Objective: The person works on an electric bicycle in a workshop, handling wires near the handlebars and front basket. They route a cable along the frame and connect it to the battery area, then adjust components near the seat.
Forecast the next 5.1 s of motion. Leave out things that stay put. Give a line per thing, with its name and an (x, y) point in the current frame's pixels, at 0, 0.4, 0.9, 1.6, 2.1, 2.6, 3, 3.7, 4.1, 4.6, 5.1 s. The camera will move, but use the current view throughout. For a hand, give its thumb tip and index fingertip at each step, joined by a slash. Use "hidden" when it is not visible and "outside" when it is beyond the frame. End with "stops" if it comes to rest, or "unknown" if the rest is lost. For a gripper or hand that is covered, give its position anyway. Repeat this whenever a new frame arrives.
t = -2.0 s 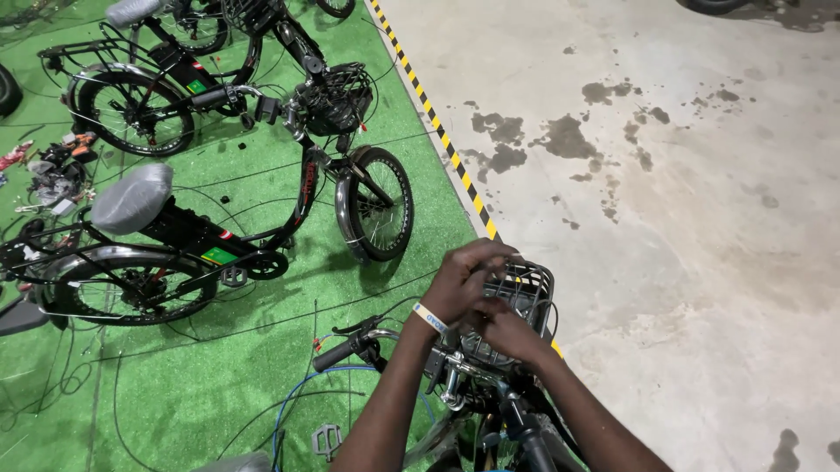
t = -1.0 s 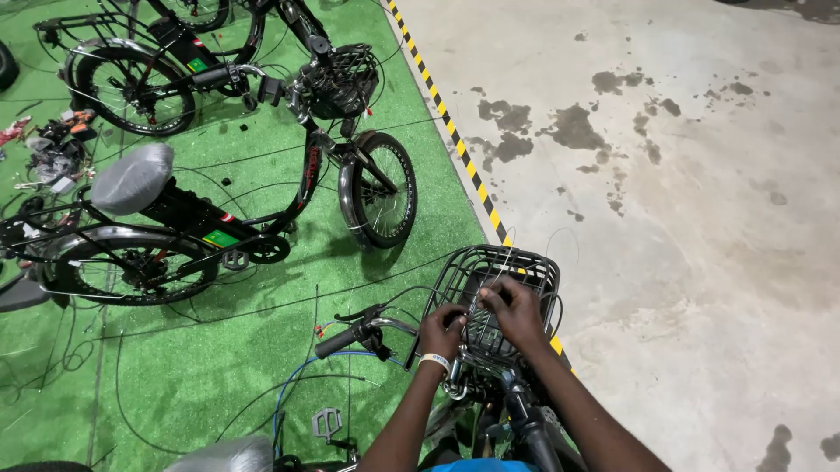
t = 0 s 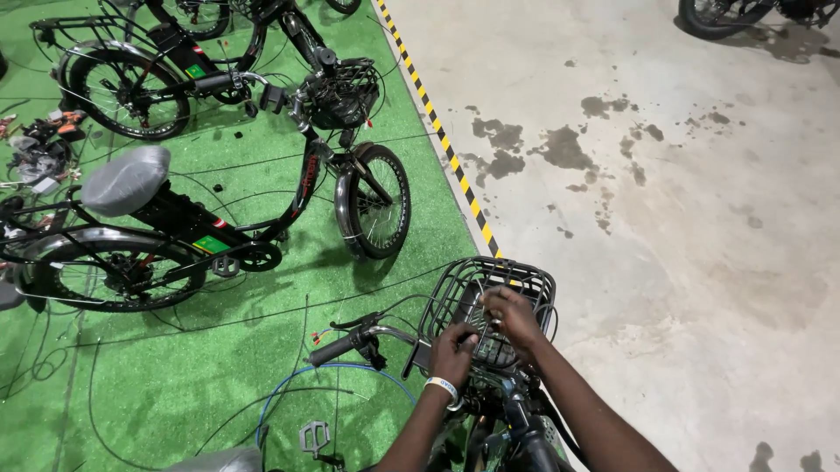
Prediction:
thin silver wire cable: (486, 312) (477, 303) (471, 315) (488, 285) (488, 293) (469, 302) (462, 302) (483, 315) (473, 316) (482, 314) (487, 300)
right hand: (482, 300)/(481, 298) (467, 330)/(471, 320) (469, 323)/(475, 321) (482, 275)/(484, 280) (492, 279)/(496, 287) (470, 311)/(474, 308) (468, 316)/(471, 310) (492, 300)/(484, 310) (478, 308)/(472, 317) (491, 304)/(487, 310) (491, 295)/(488, 302)

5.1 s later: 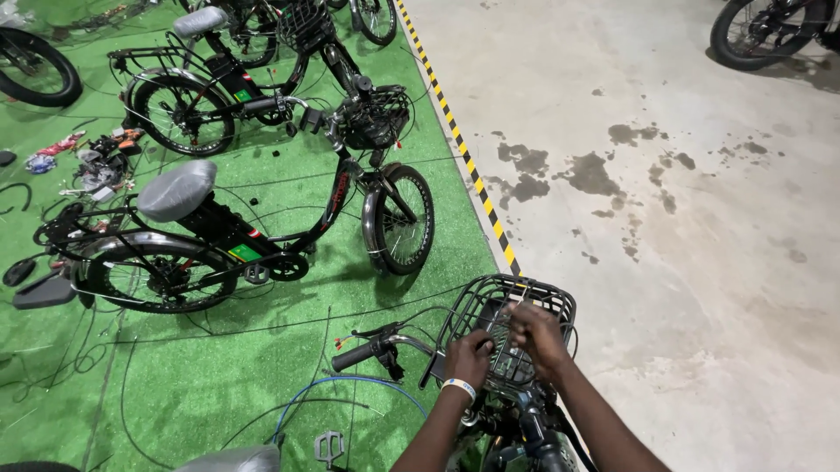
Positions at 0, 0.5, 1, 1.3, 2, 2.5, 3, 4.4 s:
long black cable housing: (487, 340) (486, 340) (487, 345) (491, 349) (492, 345) (493, 345) (495, 357) (494, 353)
right hand: (511, 307)/(508, 314) (520, 291)/(508, 299) (509, 302)/(505, 310) (503, 312)/(502, 328) (503, 320)/(499, 334) (504, 329)/(496, 343) (524, 305)/(512, 319) (511, 307)/(502, 318)

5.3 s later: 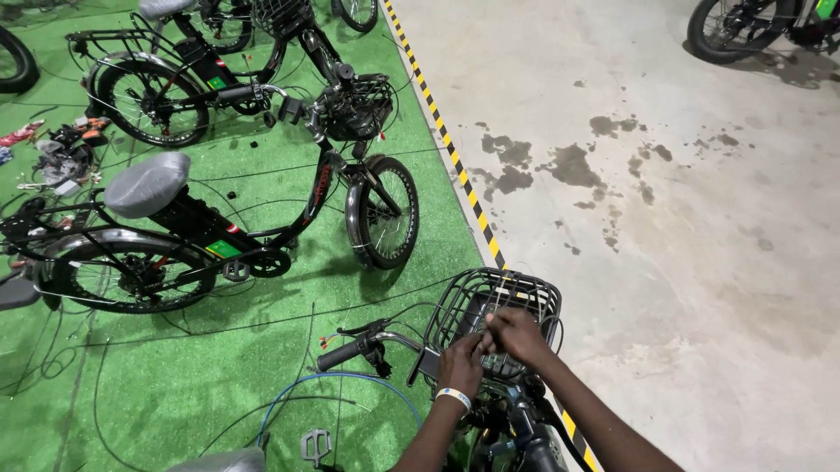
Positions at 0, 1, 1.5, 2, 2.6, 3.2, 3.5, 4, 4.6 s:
thin silver wire cable: (493, 312) (499, 305) (501, 295) (484, 322) (494, 314) (503, 318) (504, 317) (492, 330) (492, 339)
right hand: (487, 316)/(485, 333) (490, 307)/(491, 321) (501, 292)/(503, 301) (486, 318)/(485, 323) (487, 322)/(487, 327) (503, 318)/(501, 312) (504, 319)/(505, 313) (499, 330)/(500, 327) (497, 344)/(503, 340)

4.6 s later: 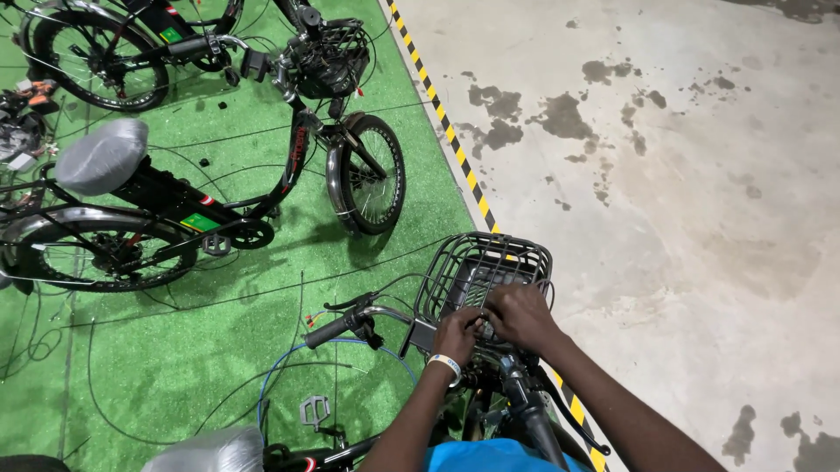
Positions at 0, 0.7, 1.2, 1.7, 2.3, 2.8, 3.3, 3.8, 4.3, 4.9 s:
thin silver wire cable: (483, 307) (482, 309) (486, 311) (493, 295) (496, 279) (496, 275) (496, 275) hidden hidden hidden
long black cable housing: (476, 316) (477, 315) (476, 318) (476, 315) (463, 324) (462, 356) (461, 378) (460, 395) (433, 417) (373, 452)
left hand: (481, 321)/(487, 319) (480, 324)/(486, 320) (484, 322)/(488, 316) (475, 317)/(486, 309) (466, 336)/(467, 309) (443, 366)/(441, 340) (436, 404)/(437, 378) (439, 411)/(439, 406) (423, 426)/(424, 417) outside
right hand: (489, 315)/(495, 311) (492, 316)/(496, 315) (492, 304)/(494, 302) (501, 292)/(500, 289) (507, 308)/(520, 280) (467, 401)/(469, 386) (459, 407)/(467, 401) (470, 394)/(478, 388) (434, 418)/(438, 408) (382, 444)/(390, 431)

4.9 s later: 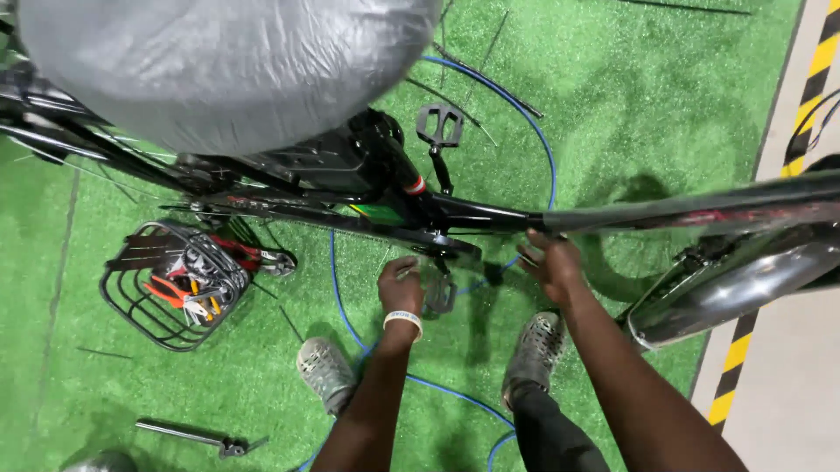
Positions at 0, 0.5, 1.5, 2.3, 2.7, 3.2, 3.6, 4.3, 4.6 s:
long black cable housing: (505, 236) (464, 235) (461, 236) (270, 225) (227, 218) (225, 217) (206, 221) (258, 225) (321, 236)
left hand: (420, 263)/(417, 254) (387, 237)/(383, 231) (358, 233)/(365, 228) (235, 225)/(227, 223) (162, 211)/(150, 201) (146, 211)/(145, 206) (112, 222)/(92, 214) (194, 220)/(177, 219) (296, 233)/(290, 226)
right hand: (534, 233)/(543, 226) (474, 236)/(476, 233) (473, 238)/(476, 236) (304, 227)/(311, 222) (297, 225)/(302, 220) (306, 229)/(312, 224) (306, 232)/(310, 226) (336, 244)/(335, 240) (395, 265)/(402, 262)

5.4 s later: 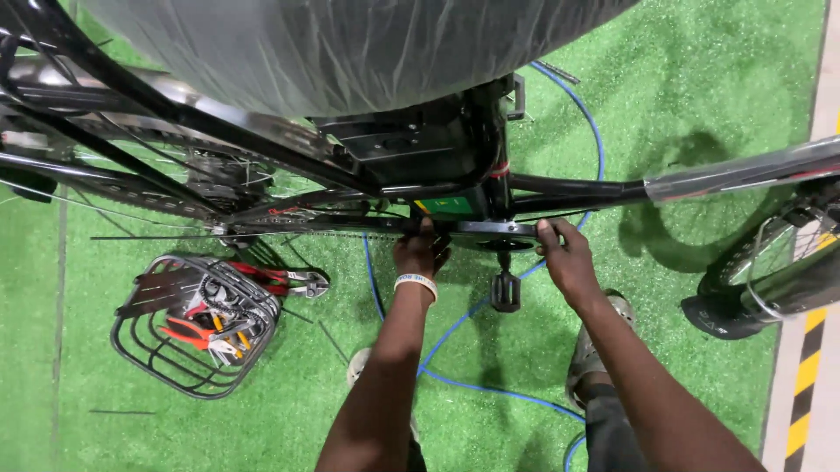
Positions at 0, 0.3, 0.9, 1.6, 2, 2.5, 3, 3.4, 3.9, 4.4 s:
long black cable housing: (381, 232) (380, 227) (414, 223) (428, 222) (434, 218) (414, 224) (378, 232) stops
left hand: (416, 220)/(422, 222) (431, 221)/(422, 217) (504, 234)/(505, 226) (511, 221)/(510, 224) (513, 224)/(512, 227) (499, 229)/(489, 211) (484, 225)/(483, 219) stops
right hand: (536, 218)/(534, 221) (520, 222)/(528, 219) (540, 229)/(545, 215) (540, 220)/(538, 214) (547, 235)/(546, 228) (515, 224)/(516, 216) (518, 244)/(517, 221) (520, 237)/(520, 213) (515, 229)/(530, 222) (517, 231)/(523, 208)

